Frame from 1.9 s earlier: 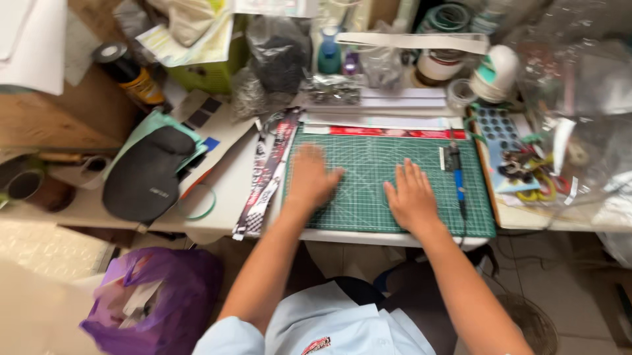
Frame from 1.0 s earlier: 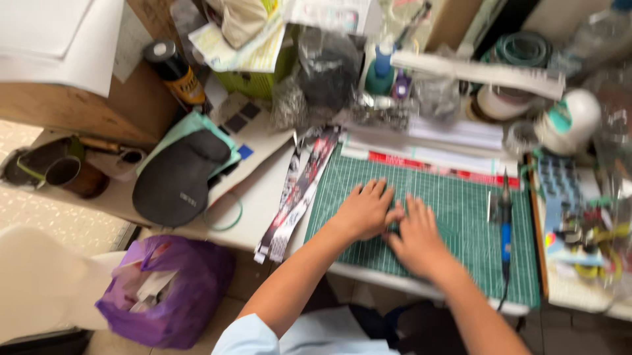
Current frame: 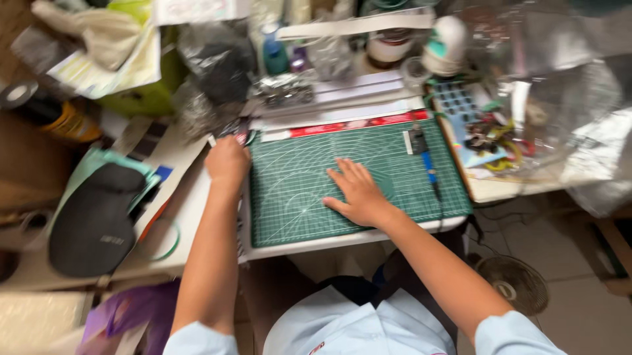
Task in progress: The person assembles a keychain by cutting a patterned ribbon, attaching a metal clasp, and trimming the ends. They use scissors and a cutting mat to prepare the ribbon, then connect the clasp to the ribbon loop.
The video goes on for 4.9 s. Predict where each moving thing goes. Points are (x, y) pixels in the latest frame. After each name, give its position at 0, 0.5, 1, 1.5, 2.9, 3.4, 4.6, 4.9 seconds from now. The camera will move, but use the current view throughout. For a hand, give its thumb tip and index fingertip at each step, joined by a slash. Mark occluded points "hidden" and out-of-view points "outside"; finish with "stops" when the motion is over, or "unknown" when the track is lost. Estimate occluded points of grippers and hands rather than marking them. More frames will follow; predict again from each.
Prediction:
yellow-handled scissors: (502, 155) (502, 155) (508, 141) (555, 170) (217, 206) (163, 234) (286, 179) (275, 185)
dark Slipknot-print ribbon: (228, 189) (228, 189) (228, 189) (228, 189) (228, 189) (241, 190) (340, 180) (333, 188)
left hand: (249, 147)/(238, 145) (366, 177)/(366, 146) (361, 174)/(357, 169) (361, 171)/(357, 165) (240, 208)/(228, 174) (209, 233)/(183, 222) (283, 196)/(275, 189) (307, 191)/(310, 176)
right hand: (325, 200)/(330, 168) (456, 160)/(447, 154) (525, 150)/(524, 151) (606, 174)/(588, 174) (249, 213)/(235, 183) (249, 142)/(258, 128) (356, 166)/(349, 160) (344, 179)/(335, 167)

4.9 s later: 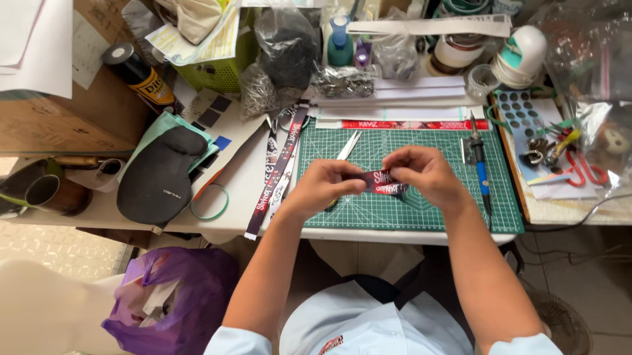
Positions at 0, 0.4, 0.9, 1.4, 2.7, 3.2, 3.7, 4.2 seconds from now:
dark Slipknot-print ribbon: (383, 182) (374, 188) (382, 181) (371, 157) (401, 176) (393, 167) (359, 196) (395, 189)
left hand: (357, 181)/(361, 168) (321, 186)/(330, 190) (330, 191)/(340, 187) (304, 176)/(308, 167) (350, 171)/(349, 161) (339, 170)/(341, 161) (370, 164)/(370, 155) (320, 184)/(307, 175)
right hand: (394, 176)/(387, 163) (404, 190)/(395, 190) (416, 178)/(406, 180) (428, 149)/(419, 134) (441, 201)/(442, 181) (431, 171)/(433, 148) (366, 179)/(377, 160) (389, 156)/(385, 153)

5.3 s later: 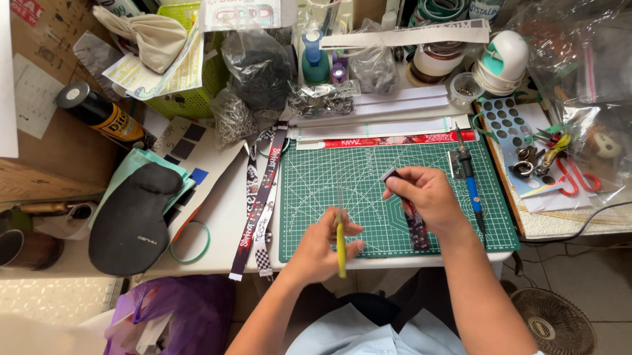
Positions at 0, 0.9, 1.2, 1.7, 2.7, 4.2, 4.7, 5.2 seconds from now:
yellow-handled scissors: (341, 242) (351, 231) (354, 200) (356, 212) (339, 218) (213, 239) (206, 215) (208, 223)
dark Slipknot-print ribbon: (412, 215) (415, 230) (418, 197) (422, 210) (415, 193) (361, 193) stops
left hand: (360, 246)/(348, 221) (346, 259)/(338, 238) (355, 227)/(345, 207) (359, 239)/(348, 223) (352, 233)/(340, 226) (222, 239)/(216, 222) (220, 221)/(221, 222) (229, 101)/(231, 94)
right hand: (392, 181)/(387, 181) (383, 201)/(379, 206) (381, 168)/(380, 173) (382, 179)/(378, 182) (365, 169)/(361, 172) (338, 158)/(335, 161) (349, 153)/(345, 156) (345, 155)/(340, 158)

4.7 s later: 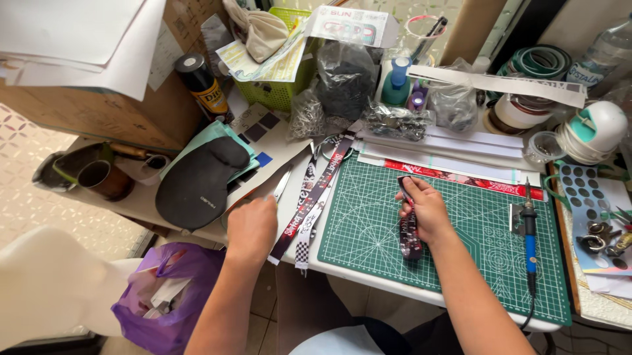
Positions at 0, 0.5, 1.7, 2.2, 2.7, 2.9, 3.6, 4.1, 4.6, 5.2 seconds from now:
dark Slipknot-print ribbon: (409, 223) (407, 223) (403, 220) (405, 219) (417, 212) (428, 223) (425, 226) (423, 227) stops
small clear bag of metal clasps: (307, 116) (314, 125) (303, 122) (300, 119) (378, 149) (405, 171) (400, 172) stops
left hand: (270, 209)/(271, 210) (307, 104)/(310, 98) (303, 111)/(301, 99) (291, 108)/(287, 105) (368, 130)/(361, 125) (396, 156)/(397, 150) (387, 156)/(387, 158) (386, 165)/(389, 165) (367, 146)/(366, 147) (367, 161)/(366, 160)
right hand: (407, 180)/(401, 182) (402, 181)/(395, 183) (397, 178)/(389, 180) (398, 178)/(392, 182) (399, 177)/(412, 155) (402, 182)/(414, 159) (398, 184)/(403, 166) (396, 186)/(401, 165) (396, 185)/(401, 168) (389, 193)/(403, 169)

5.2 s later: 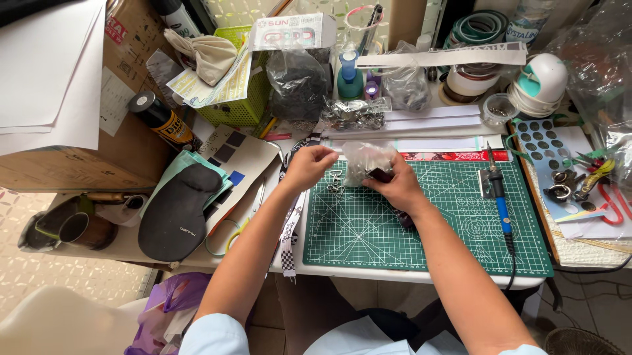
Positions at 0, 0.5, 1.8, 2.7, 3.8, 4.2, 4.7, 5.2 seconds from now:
dark Slipknot-print ribbon: (403, 213) (402, 207) (379, 193) (378, 204) (383, 188) (370, 170) (383, 173) (415, 200)
small clear bag of metal clasps: (366, 163) (347, 169) (322, 162) (326, 159) (307, 158) (313, 163) (336, 161) (290, 122)
left hand: (337, 157)/(337, 156) (333, 160)/(340, 153) (321, 168)/(307, 144) (321, 167)/(306, 143) (297, 161)/(294, 151) (300, 157)/(322, 154) (329, 158)/(330, 147) (285, 107)/(281, 105)
right hand: (364, 183)/(372, 157) (362, 178)/(359, 151) (348, 158)/(346, 154) (339, 184)/(338, 163) (344, 160)/(337, 146) (329, 150)/(320, 123) (347, 150)/(347, 139) (400, 160)/(397, 151)

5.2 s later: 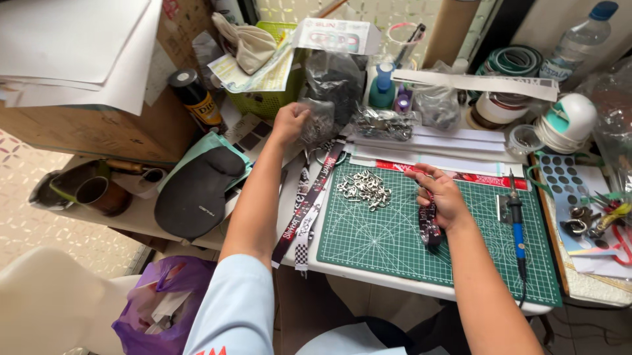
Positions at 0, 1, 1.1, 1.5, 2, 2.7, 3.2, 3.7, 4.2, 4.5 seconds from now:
dark Slipknot-print ribbon: (428, 217) (427, 221) (428, 219) (429, 218) (431, 217) (413, 224) (425, 218) (426, 234) stops
pile of silver metal clasps: (364, 189) (373, 174) (374, 173) (368, 178) (366, 175) (369, 180) stops
left hand: (314, 108)/(310, 105) (391, 169)/(368, 159) (391, 166)/(367, 157) (390, 176)/(384, 171) (409, 183)/(402, 172) (379, 210)/(376, 208) (380, 201)/(373, 197) (376, 204)/(373, 200) (379, 199)/(378, 196) (380, 200)/(381, 192)
right hand: (419, 175)/(416, 167) (422, 177)/(422, 171) (422, 177)/(422, 171) (423, 174)/(422, 169) (431, 173)/(433, 155) (405, 217)/(398, 203) (415, 204)/(409, 193) (409, 213)/(402, 199) (407, 209)/(401, 202) (407, 209)/(400, 200)

